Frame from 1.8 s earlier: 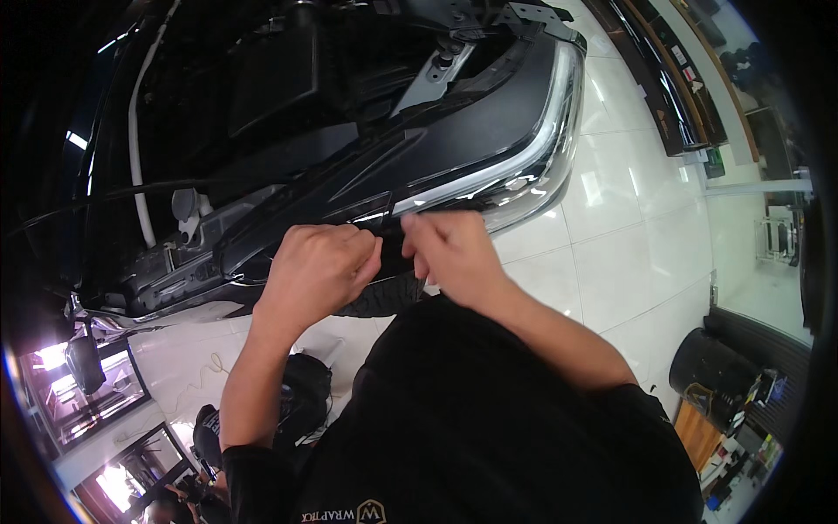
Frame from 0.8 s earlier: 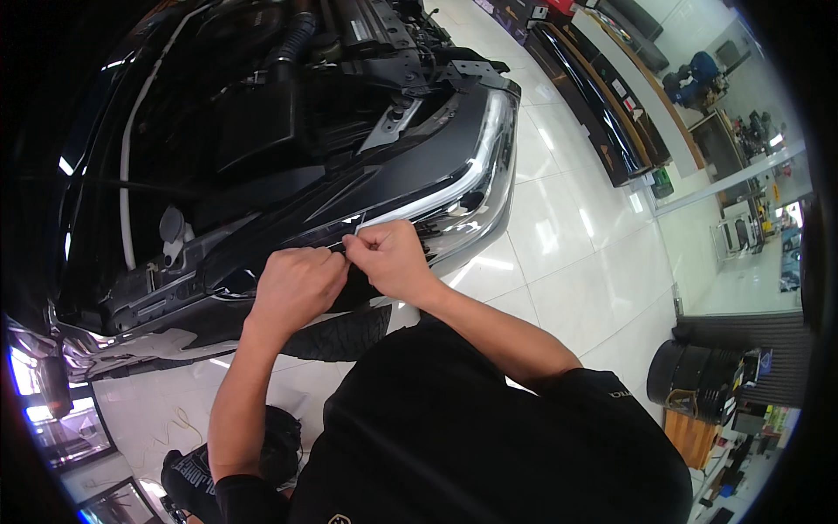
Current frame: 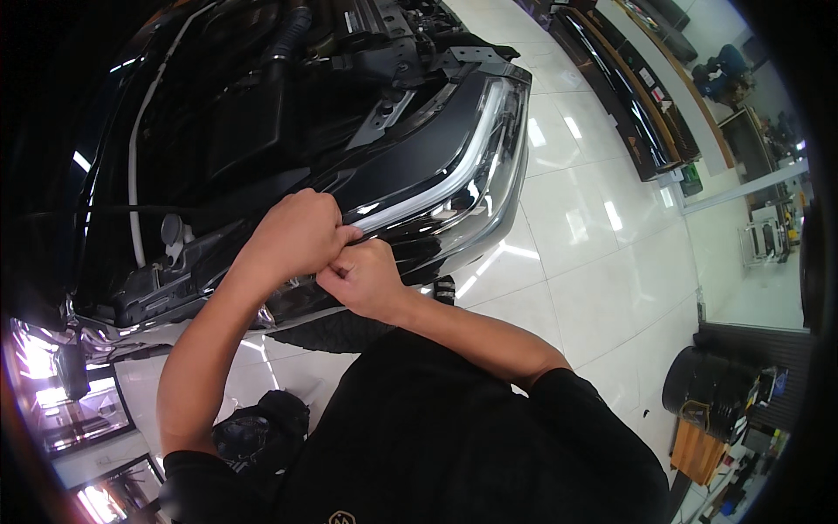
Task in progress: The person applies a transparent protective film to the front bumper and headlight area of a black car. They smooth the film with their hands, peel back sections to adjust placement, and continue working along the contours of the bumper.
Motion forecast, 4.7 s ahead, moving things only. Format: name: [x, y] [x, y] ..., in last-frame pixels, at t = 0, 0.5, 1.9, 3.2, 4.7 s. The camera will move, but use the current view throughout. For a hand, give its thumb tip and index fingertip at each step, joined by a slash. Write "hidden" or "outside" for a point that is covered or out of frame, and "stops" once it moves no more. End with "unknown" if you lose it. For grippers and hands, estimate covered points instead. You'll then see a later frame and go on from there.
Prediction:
left hand: [353, 230]/[325, 243] [345, 249]/[329, 255] [393, 213]/[355, 224] [380, 237]/[369, 242] [286, 284]/[281, 293]
right hand: [320, 269]/[332, 275] [353, 275]/[378, 288] [359, 243]/[370, 254] [380, 192]/[399, 216] [392, 205]/[408, 230]

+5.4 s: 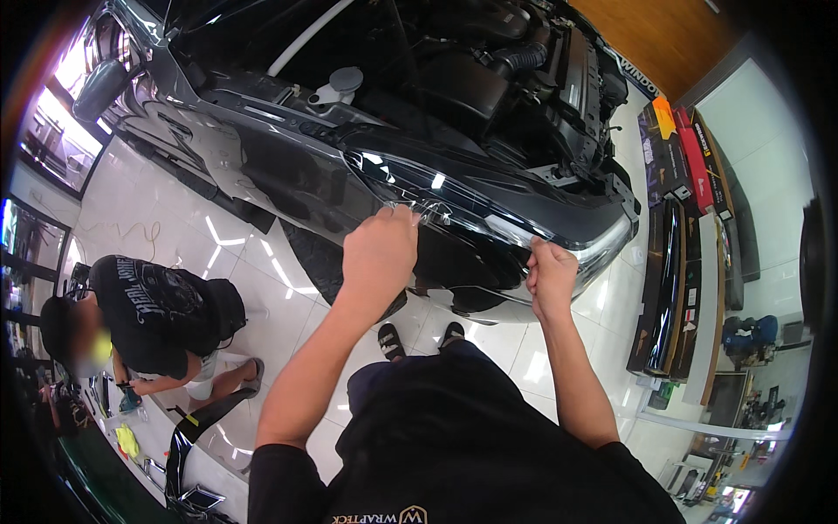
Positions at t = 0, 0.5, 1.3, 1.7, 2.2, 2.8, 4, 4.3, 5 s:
transparent protective film: [427, 212] [407, 207] [419, 220] [427, 228] [436, 244] [449, 257] [456, 286] [459, 297] [466, 314]
left hand: [414, 222]/[399, 228] [387, 225]/[378, 213] [408, 256]/[400, 265] [414, 279]/[407, 284] [424, 304]/[415, 310] [440, 325]/[430, 331] [442, 361]/[434, 368] [436, 371]/[426, 377] [436, 396]/[425, 401]
right hand: [535, 236]/[530, 262] [534, 234]/[530, 262] [533, 230]/[531, 255] [532, 228]/[531, 254] [532, 227]/[529, 252] [532, 223]/[529, 248] [470, 231]/[469, 267] [475, 249]/[480, 288] [486, 284]/[486, 318]

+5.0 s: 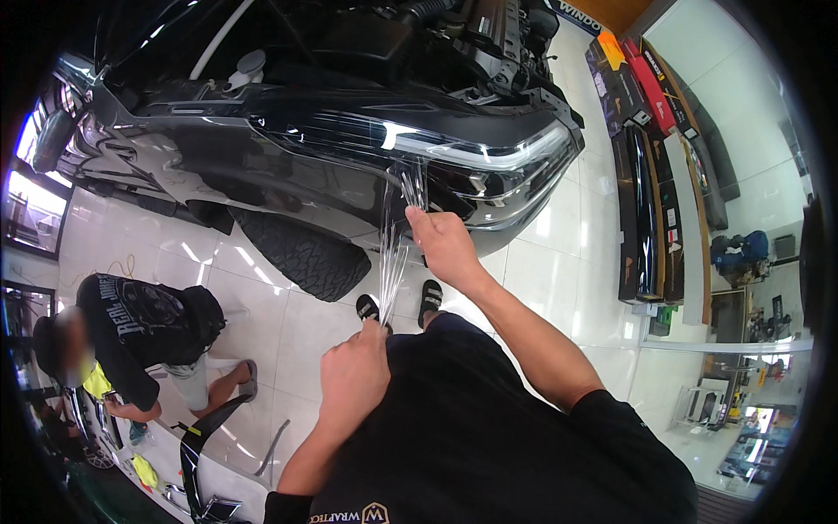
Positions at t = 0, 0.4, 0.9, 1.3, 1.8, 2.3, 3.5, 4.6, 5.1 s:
transparent protective film: [395, 242] [400, 223] [388, 211] [379, 201] [395, 208] [413, 209] [403, 186] [377, 190] [392, 186]
left hand: [382, 333]/[374, 342] [361, 304]/[366, 308] [435, 174]/[412, 155] [427, 160]/[404, 160] [423, 172]/[402, 173] [424, 178]/[406, 179] [405, 189]/[388, 192] [377, 187]/[361, 201] [387, 194]/[373, 206]
right hand: [410, 209]/[423, 246] [406, 217]/[415, 254] [384, 210]/[390, 241] [377, 205]/[385, 238] [383, 218]/[397, 243] [435, 136]/[451, 178] [443, 171]/[452, 191] [436, 175]/[445, 198] [439, 166]/[450, 193]

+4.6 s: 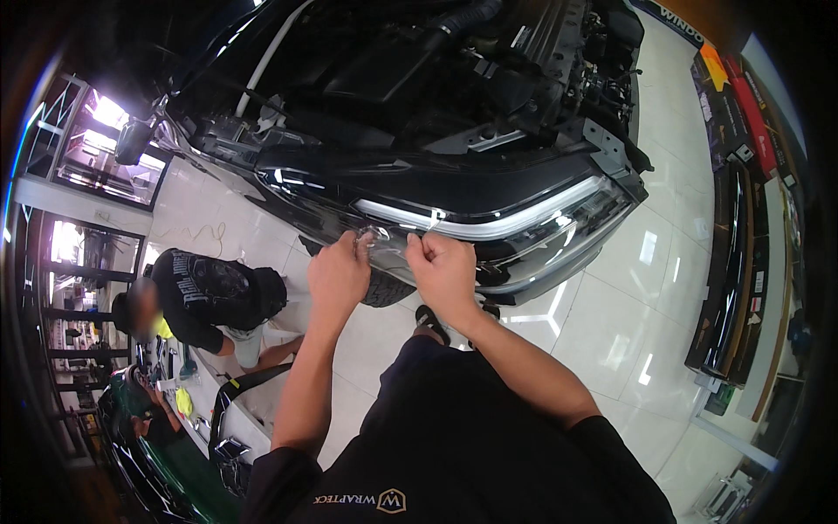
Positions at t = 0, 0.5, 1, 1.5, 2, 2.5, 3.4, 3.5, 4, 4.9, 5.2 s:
transparent protective film: [369, 240] [381, 238] [393, 240] [397, 248] [404, 256] [417, 271] [428, 273] [430, 274] [443, 281] [450, 288] [444, 274]
left hand: [366, 239]/[354, 249] [373, 247]/[363, 255] [385, 261]/[374, 270] [391, 278]/[382, 286] [401, 286]/[393, 296] [420, 296]/[426, 290] [409, 238]/[423, 243] [412, 243]/[426, 248] [421, 259]/[433, 267] [427, 273]/[438, 284] [374, 270]/[370, 255]
right hand: [410, 238]/[422, 260] [416, 228]/[431, 254] [425, 224]/[434, 249] [427, 222]/[439, 251] [428, 218]/[433, 256] [404, 237]/[416, 269] [418, 239]/[428, 271] [420, 243]/[430, 275] [430, 255]/[442, 285] [436, 269]/[454, 299] [436, 270]/[458, 295]

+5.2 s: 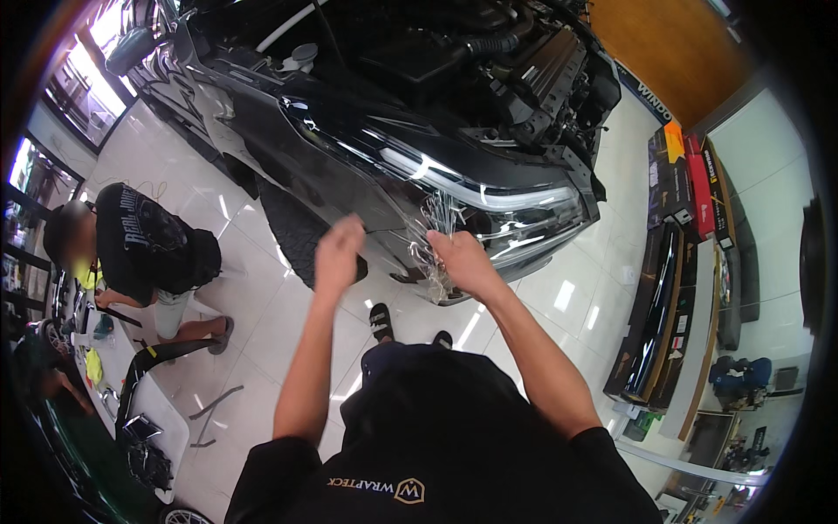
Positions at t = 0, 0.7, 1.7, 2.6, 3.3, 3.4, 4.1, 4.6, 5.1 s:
transparent protective film: [435, 240] [437, 234] [418, 222] [432, 240] [428, 245] [429, 248] [428, 246] [432, 236] [413, 228]
left hand: [361, 228]/[356, 215] [416, 225]/[386, 173] [387, 211]/[397, 221] [406, 231]/[418, 237] [406, 228]/[414, 238] [407, 227]/[416, 238] [406, 230]/[410, 253] [450, 207]/[415, 212] [450, 208]/[424, 195]
right hand: [430, 233]/[442, 264] [426, 233]/[436, 263] [418, 227]/[419, 251] [442, 196]/[443, 238] [438, 194]/[439, 219] [441, 198]/[444, 223] [449, 228]/[449, 257] [440, 231]/[441, 253] [425, 221]/[422, 239]

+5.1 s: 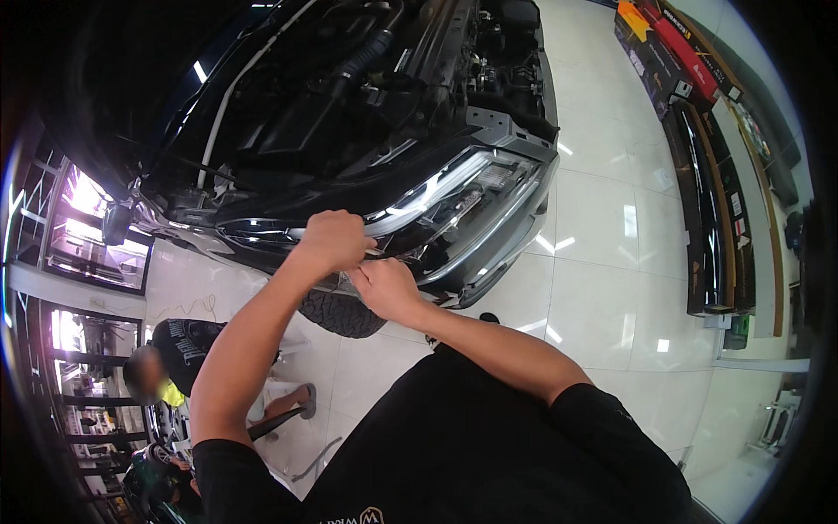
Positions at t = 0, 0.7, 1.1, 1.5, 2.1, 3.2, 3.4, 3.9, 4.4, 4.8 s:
transparent protective film: [347, 278] [365, 284] [374, 282] [378, 272] [358, 273] [370, 288] [380, 288] [381, 290] [378, 296] [374, 283]
left hand: [371, 244]/[348, 243] [366, 259]/[354, 268] [369, 257]/[361, 264] [372, 259]/[362, 266] [363, 235]/[337, 261] [400, 236]/[389, 241] [400, 240]/[391, 245] [401, 241]/[393, 244] [400, 247]/[387, 250] [431, 205]/[398, 209]
right hand: [349, 269]/[362, 282] [363, 290]/[373, 298] [363, 221]/[386, 254] [372, 225]/[381, 246] [376, 238]/[386, 259] [405, 248]/[415, 264] [404, 207]/[431, 234] [402, 209]/[416, 229] [409, 221]/[419, 243] [401, 223]/[408, 237]

